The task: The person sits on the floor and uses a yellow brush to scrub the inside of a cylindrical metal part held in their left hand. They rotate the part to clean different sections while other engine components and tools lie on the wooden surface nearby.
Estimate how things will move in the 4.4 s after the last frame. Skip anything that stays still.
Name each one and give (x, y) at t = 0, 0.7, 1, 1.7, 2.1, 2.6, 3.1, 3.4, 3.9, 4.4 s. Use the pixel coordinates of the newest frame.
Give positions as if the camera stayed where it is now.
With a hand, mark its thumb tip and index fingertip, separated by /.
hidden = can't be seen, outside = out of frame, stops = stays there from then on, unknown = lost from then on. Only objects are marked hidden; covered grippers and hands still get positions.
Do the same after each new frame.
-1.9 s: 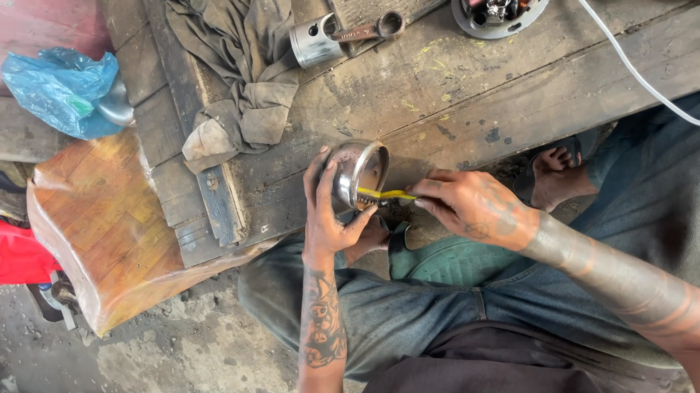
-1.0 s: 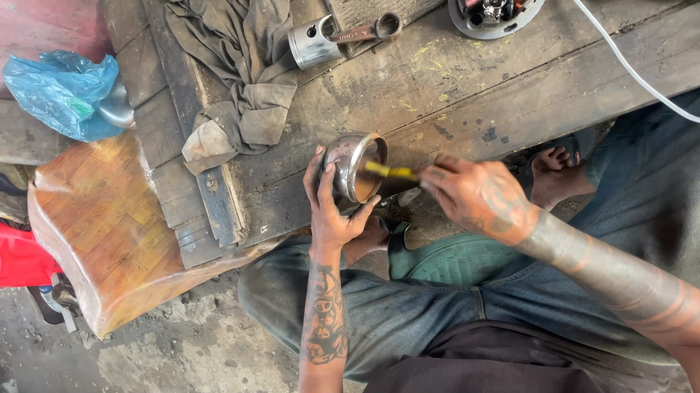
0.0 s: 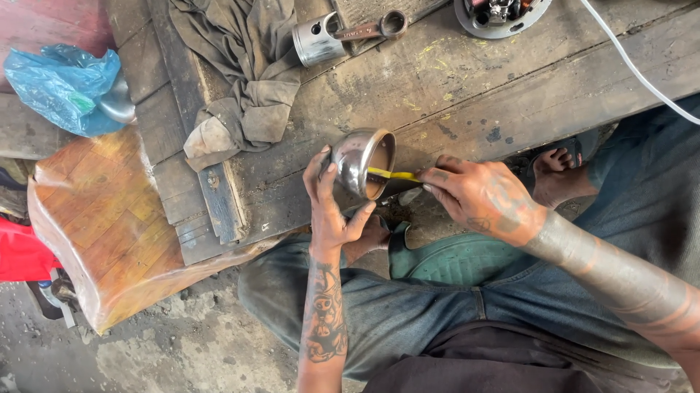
small yellow-handled brush: (411, 177) (411, 181) (419, 181) (419, 185) (421, 164) (423, 177) (421, 178) (425, 159) stops
left hand: (374, 201)/(335, 165) (365, 209)/(339, 164) (387, 210)/(342, 160) (392, 200)/(342, 155) (390, 195)/(337, 154) (391, 192)/(337, 152) (390, 191)/(337, 154) (386, 188)/(350, 159) (385, 192)/(351, 170) (382, 193)/(356, 167)
right hand: (429, 184)/(427, 184) (428, 188)/(426, 186) (434, 187)/(429, 189) (431, 192)/(428, 188) (437, 178)/(435, 172) (439, 184)/(436, 181) (435, 183)/(435, 182) (440, 168)/(436, 165) (449, 167)/(444, 164) (443, 170)/(440, 166)

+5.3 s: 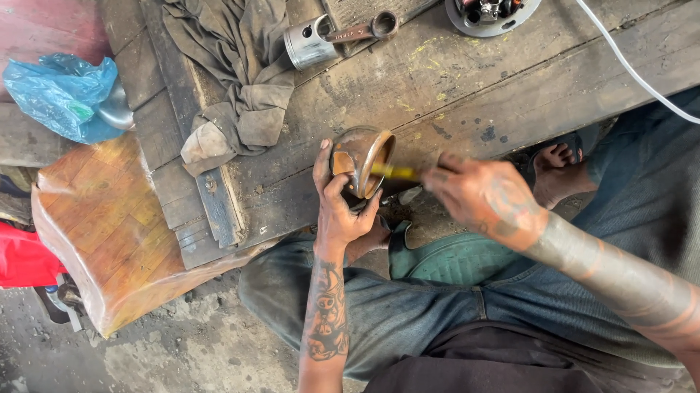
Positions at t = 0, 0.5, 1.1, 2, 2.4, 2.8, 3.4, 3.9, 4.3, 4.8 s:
small yellow-handled brush: (413, 175) (419, 166) (412, 180) (420, 162) (418, 167) (413, 177) (412, 168) (412, 167) (400, 185) (402, 182)
left hand: (383, 188)/(352, 177) (379, 184)/(351, 181) (378, 190)/(353, 183) (380, 189)/(357, 183) (380, 187)/(355, 185) (380, 186)/(355, 185) (382, 186)/(353, 185) (369, 187)/(326, 164) (367, 193)/(327, 157) (380, 196)/(330, 154)
right hand: (431, 188)/(429, 183) (426, 203)/(431, 177) (428, 190)/(422, 181) (433, 172)/(427, 167) (429, 171)/(423, 171) (425, 180)/(415, 176) (428, 180)/(421, 171) (426, 175)/(423, 174) (413, 191)/(411, 188) (419, 192)/(417, 191)

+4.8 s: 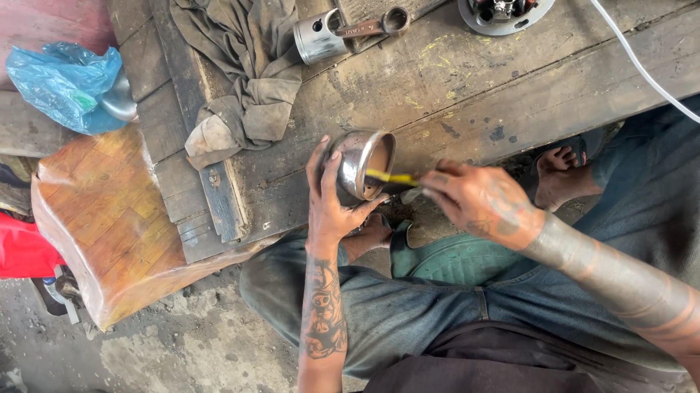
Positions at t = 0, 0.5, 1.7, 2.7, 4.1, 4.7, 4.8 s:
small yellow-handled brush: (409, 180) (419, 161) (410, 182) (423, 148) (387, 170) (407, 148) (409, 155)
left hand: (386, 194)/(337, 150) (387, 192)/(346, 156) (386, 188)/(352, 168) (378, 190)/(337, 163) (354, 191)/(352, 133) (376, 188)/(367, 124) (378, 190)/(365, 123)
right hand: (426, 191)/(423, 189) (442, 174)/(434, 167) (426, 193)/(422, 188) (442, 160)/(438, 153) (394, 175)/(391, 161) (432, 159)/(413, 145) (435, 160)/(419, 159)

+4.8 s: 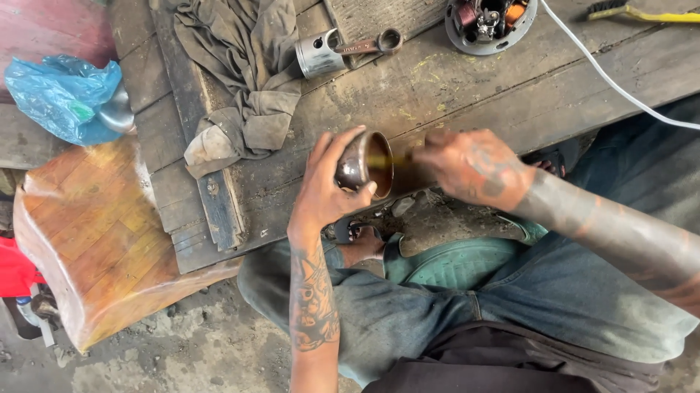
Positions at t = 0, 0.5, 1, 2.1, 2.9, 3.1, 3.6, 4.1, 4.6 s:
round chrome metal housing: (364, 165) (364, 169) (363, 164) (368, 155) (377, 162) (379, 159) (378, 156) (375, 160) (372, 158)
small yellow-handled brush: (405, 160) (413, 178) (434, 144) (414, 173) (421, 164) (421, 159) (413, 175) (412, 166) (421, 155)
left hand: (376, 193)/(364, 130) (380, 201)/(371, 135) (369, 192)/(359, 136) (361, 156)/(367, 122) (373, 187)/(352, 124) (388, 192)/(347, 149) (381, 189)/(355, 126) (385, 190)/(350, 128) (390, 183)/(351, 124)
right hand: (430, 165)/(414, 164) (431, 180)/(423, 186) (456, 152)/(448, 140) (434, 176)/(419, 170) (441, 167)/(431, 163) (441, 162)/(430, 159) (431, 185)/(409, 172) (437, 180)/(413, 162) (447, 174)/(424, 155)

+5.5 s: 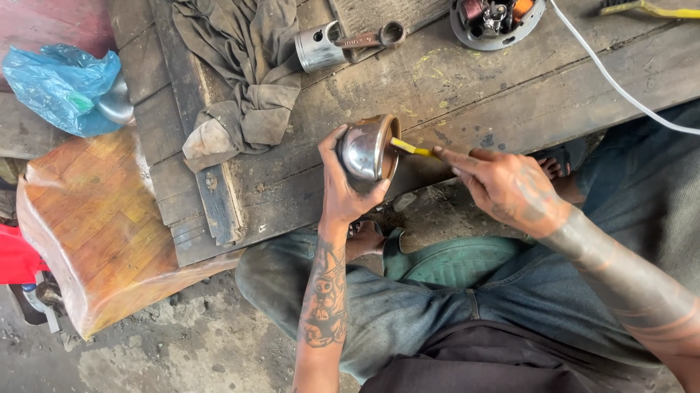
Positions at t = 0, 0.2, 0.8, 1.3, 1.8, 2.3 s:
small yellow-handled brush: (431, 154) (431, 160) (423, 171) (425, 168) (423, 179) (423, 175)
right hand: (458, 167)/(437, 156) (455, 175)/(438, 166) (442, 184)/(422, 176) (446, 176)/(426, 163) (437, 186)/(419, 178) (435, 184)/(418, 178)

